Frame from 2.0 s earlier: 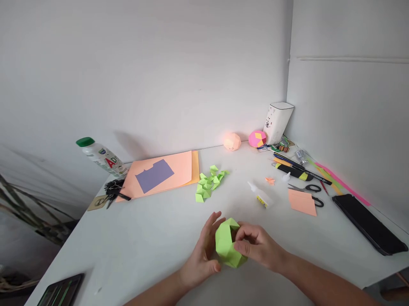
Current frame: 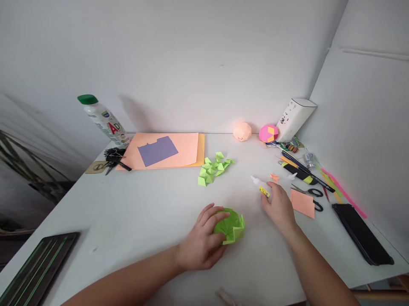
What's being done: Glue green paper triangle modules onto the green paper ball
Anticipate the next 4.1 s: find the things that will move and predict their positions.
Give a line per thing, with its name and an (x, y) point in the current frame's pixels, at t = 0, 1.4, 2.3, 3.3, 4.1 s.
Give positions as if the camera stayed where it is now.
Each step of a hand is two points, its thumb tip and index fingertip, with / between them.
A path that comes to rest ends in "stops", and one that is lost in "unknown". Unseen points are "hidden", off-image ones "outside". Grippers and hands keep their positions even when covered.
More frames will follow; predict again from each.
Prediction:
green paper ball: (229, 226) (232, 262) stops
small glue bottle with yellow label: (263, 189) (250, 227) (245, 233) (247, 235) (245, 238)
left hand: (222, 247)/(230, 244) (229, 263)/(227, 259) (232, 258)/(223, 257) stops
right hand: (265, 193)/(266, 183) (264, 233)/(252, 218) (258, 250)/(249, 223) (258, 253)/(250, 226) (256, 256)/(249, 227)

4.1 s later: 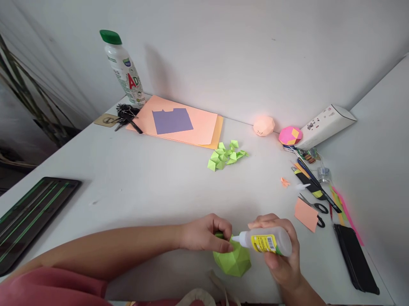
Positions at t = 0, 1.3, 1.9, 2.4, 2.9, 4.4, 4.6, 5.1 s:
green paper ball: (232, 256) (232, 254) (235, 248) (233, 232) (233, 234) (234, 239) (232, 236) (234, 234)
small glue bottle with yellow label: (266, 241) (271, 231) (274, 193) (282, 198) stops
pile of green paper modules: (225, 156) (225, 156) (225, 156) (225, 156) (224, 161) (244, 184) (247, 187) (252, 180)
left hand: (235, 252)/(224, 248) (234, 249)/(224, 246) (231, 247)/(224, 242) (228, 232)/(223, 228) (226, 228)/(221, 223) (227, 232)/(222, 229) (227, 230)/(223, 229) (228, 228)/(223, 226)
right hand: (272, 262)/(265, 230) (279, 244)/(269, 220) (269, 198)/(279, 207) (255, 201)/(253, 198) (218, 142)/(225, 142) (238, 159)/(240, 156) (241, 169)/(239, 165) (245, 227)/(239, 223)

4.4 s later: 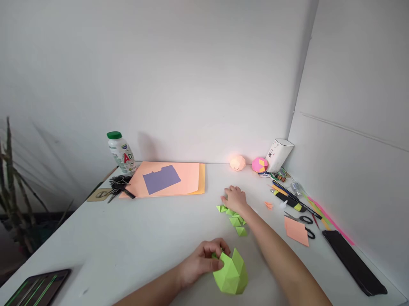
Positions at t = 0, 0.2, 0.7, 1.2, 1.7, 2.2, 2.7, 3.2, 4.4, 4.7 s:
green paper ball: (231, 272) (229, 269) (230, 267) (232, 255) (221, 247) (218, 243) (217, 249) (218, 249) (214, 249) (212, 247)
green paper triangle module: hidden hidden hidden hidden hidden (240, 228) (231, 241) (231, 241) (228, 235) (227, 234)
left hand: (223, 266)/(219, 267) (222, 264)/(220, 266) (223, 262)/(219, 263) (218, 245)/(225, 232) (216, 240)/(224, 231) (212, 235)/(220, 230) (212, 236)/(226, 234) (213, 238)/(224, 234) (208, 230)/(226, 234) (205, 227)/(223, 231)
right hand: (222, 195)/(224, 192) (225, 204)/(224, 201) (237, 256)/(234, 256) (240, 253)/(243, 257) (236, 254)/(230, 255) (239, 231)/(239, 227) (233, 237)/(231, 238) (234, 237)/(234, 238) (236, 242)/(226, 235) (240, 237)/(232, 234)

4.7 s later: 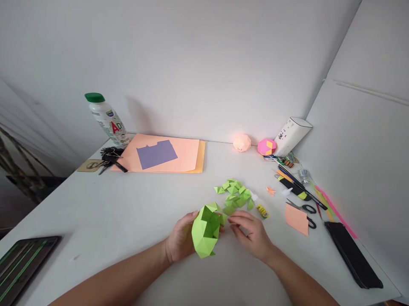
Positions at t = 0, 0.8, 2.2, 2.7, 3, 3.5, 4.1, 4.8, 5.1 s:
small glue bottle with yellow label: (261, 207) (262, 203) (253, 226) (253, 230) (254, 231) (253, 232) (253, 232) (256, 224) (253, 223)
right hand: (237, 223)/(229, 219) (258, 205)/(259, 195) (249, 234)/(251, 218) (249, 242)/(249, 222) (249, 245)/(249, 223) (248, 247)/(249, 223) (248, 249)/(249, 224) (255, 233)/(254, 217) (252, 230)/(253, 216)

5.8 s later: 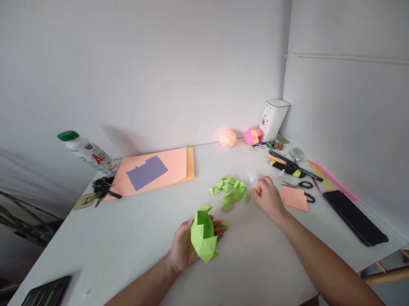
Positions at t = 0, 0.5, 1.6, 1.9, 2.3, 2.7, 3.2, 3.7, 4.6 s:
green paper ball: (204, 235) (204, 238) (210, 236) (211, 237) (211, 237) (213, 241) stops
green paper triangle module: (224, 224) (224, 224) (229, 230) (228, 232) (227, 235) (225, 239) stops
left hand: (196, 218)/(212, 220) (196, 219)/(214, 220) (205, 224)/(215, 221) (206, 224)/(216, 222) (207, 223)/(216, 222) (208, 224)/(217, 225) (208, 229)/(215, 216) (216, 240)/(216, 215) (217, 241)/(217, 217)
right hand: (256, 189)/(262, 193) (236, 222)/(235, 216) (229, 228)/(235, 229) (228, 229)/(234, 231) (227, 232)/(234, 235) (225, 236)/(232, 238) stops

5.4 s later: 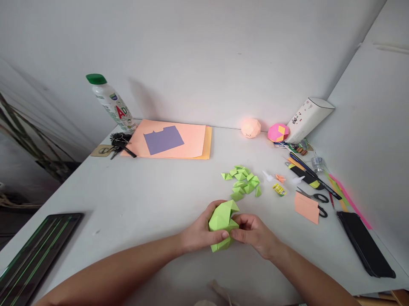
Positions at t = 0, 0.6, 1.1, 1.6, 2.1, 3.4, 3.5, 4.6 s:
green paper ball: (223, 224) (223, 224) (226, 221) (227, 220) (226, 215) (218, 201) stops
green paper triangle module: (233, 226) (233, 225) (237, 223) (237, 224) (237, 218) hidden hidden hidden
green paper triangle module: (258, 191) (258, 191) (258, 191) (258, 191) (258, 191) (258, 191) (260, 194) (232, 226)
left hand: (228, 232)/(227, 204) (229, 235)/(227, 204) (226, 234)/(226, 200) (228, 240)/(227, 202) (224, 219)/(222, 194) (218, 201)/(220, 201) (219, 202)/(221, 202) (219, 201)/(228, 205)
right hand: (231, 233)/(236, 235) (230, 229)/(232, 234) (234, 228)/(237, 234) (233, 228)/(231, 228) (233, 226)/(236, 228) (258, 210)/(248, 213) (265, 199)/(255, 196) (233, 231)/(232, 226)

